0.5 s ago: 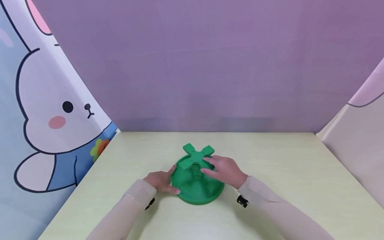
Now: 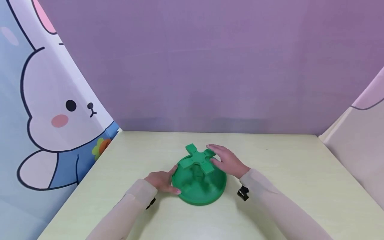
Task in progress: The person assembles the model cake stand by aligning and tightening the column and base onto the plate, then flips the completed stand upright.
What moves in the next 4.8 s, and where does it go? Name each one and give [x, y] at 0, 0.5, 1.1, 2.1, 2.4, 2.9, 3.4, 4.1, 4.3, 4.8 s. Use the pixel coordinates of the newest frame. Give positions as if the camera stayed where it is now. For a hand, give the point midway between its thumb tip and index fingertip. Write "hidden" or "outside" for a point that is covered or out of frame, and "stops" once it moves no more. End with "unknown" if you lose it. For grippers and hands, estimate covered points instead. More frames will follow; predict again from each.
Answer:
right hand: [207, 154] [206, 164] [207, 154] [200, 163] [205, 156] [207, 158] [205, 165] [206, 157] [207, 158] [208, 162]

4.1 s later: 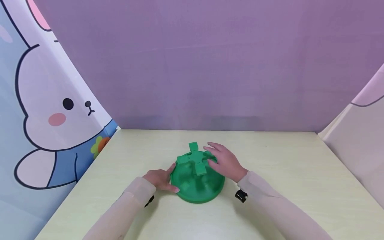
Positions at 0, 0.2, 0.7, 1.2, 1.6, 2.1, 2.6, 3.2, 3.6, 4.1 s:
left hand: [175, 177] [175, 177] [175, 178] [174, 178] [174, 177] [175, 177] [176, 178] [176, 178] [175, 179] [173, 166]
right hand: [204, 155] [205, 156] [206, 160] [203, 167] [197, 171] [204, 157] [205, 157] [205, 158] [207, 158] [216, 157]

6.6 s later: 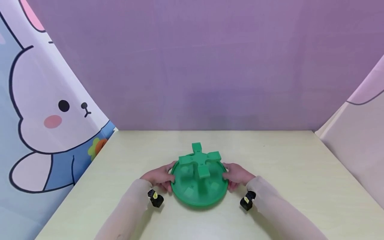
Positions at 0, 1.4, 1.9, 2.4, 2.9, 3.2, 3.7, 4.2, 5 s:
round green plate: [199, 181] [206, 176] [206, 171] [206, 169] [205, 167] [204, 167] [210, 158] [212, 151] [208, 152]
green cross-shaped base with column: [200, 158] [209, 150] [207, 140] [204, 137] [202, 133] [203, 133] [211, 125] [211, 124] hidden
left hand: [175, 172] [179, 165] [179, 162] [178, 162] [176, 160] [174, 158] [177, 150] [176, 150] [180, 151]
right hand: [221, 171] [228, 166] [231, 164] [235, 167] [232, 160] [231, 168] [237, 161] [238, 159] [235, 153]

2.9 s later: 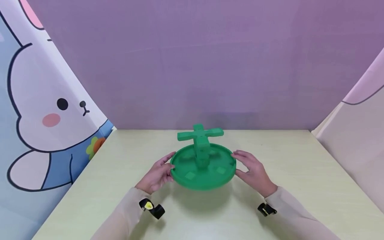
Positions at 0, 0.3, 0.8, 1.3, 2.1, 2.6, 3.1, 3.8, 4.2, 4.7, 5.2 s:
round green plate: [203, 167] [202, 167] [208, 159] [210, 152] [206, 152] [205, 154] [204, 156] stops
green cross-shaped base with column: [200, 134] [202, 134] [210, 126] [210, 125] hidden hidden hidden hidden hidden hidden hidden
left hand: [174, 160] [173, 158] [175, 150] [175, 150] [178, 151] [179, 150] [178, 150] [178, 146] stops
right hand: [230, 161] [229, 170] [235, 162] [236, 160] [233, 154] [234, 149] [232, 150] [232, 148] stops

